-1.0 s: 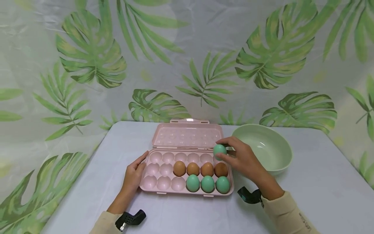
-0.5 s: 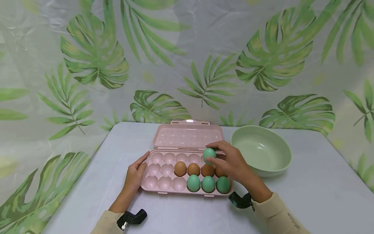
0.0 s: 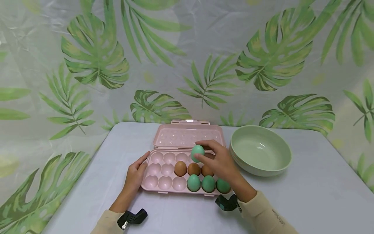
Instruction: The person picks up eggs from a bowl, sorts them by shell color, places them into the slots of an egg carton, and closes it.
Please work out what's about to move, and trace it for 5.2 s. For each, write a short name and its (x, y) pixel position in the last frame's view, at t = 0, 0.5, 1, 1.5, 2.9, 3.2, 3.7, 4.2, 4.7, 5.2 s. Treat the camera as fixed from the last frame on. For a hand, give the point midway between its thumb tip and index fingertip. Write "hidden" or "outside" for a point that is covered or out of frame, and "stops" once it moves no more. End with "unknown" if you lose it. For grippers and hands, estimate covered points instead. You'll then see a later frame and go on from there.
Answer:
green egg: (198, 153) (192, 157) (188, 161) (186, 164) (179, 179) (180, 179) (179, 181) stops
right hand: (198, 149) (192, 152) (189, 157) (186, 161) (178, 177) (179, 178) (179, 177) (180, 177) (183, 172) (192, 159)

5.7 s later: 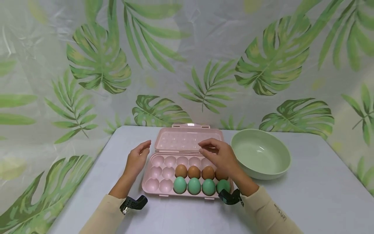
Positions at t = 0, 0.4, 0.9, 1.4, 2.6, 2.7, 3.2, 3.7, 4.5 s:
pink egg carton lid: (189, 140) (189, 140) (189, 140) (189, 140) (188, 139) (189, 139) (189, 137) (189, 134) (189, 131)
left hand: (153, 144) (155, 137) (158, 131) (160, 125) (161, 125) (161, 125) (162, 123) (158, 119) (151, 115)
right hand: (202, 147) (210, 133) (216, 123) (218, 120) (220, 122) (220, 122) (221, 120) (226, 113) (228, 110)

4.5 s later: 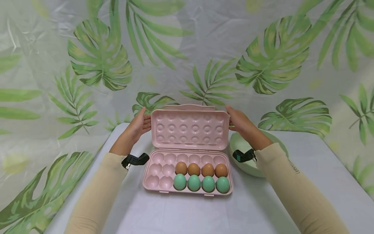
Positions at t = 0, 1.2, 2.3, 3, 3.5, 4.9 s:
pink egg carton lid: (190, 129) (184, 153) (187, 168) stops
left hand: (151, 113) (149, 145) (157, 183) (158, 185) (157, 186) (162, 188)
right hand: (228, 109) (225, 152) (222, 187) (221, 190) (220, 188) (213, 189)

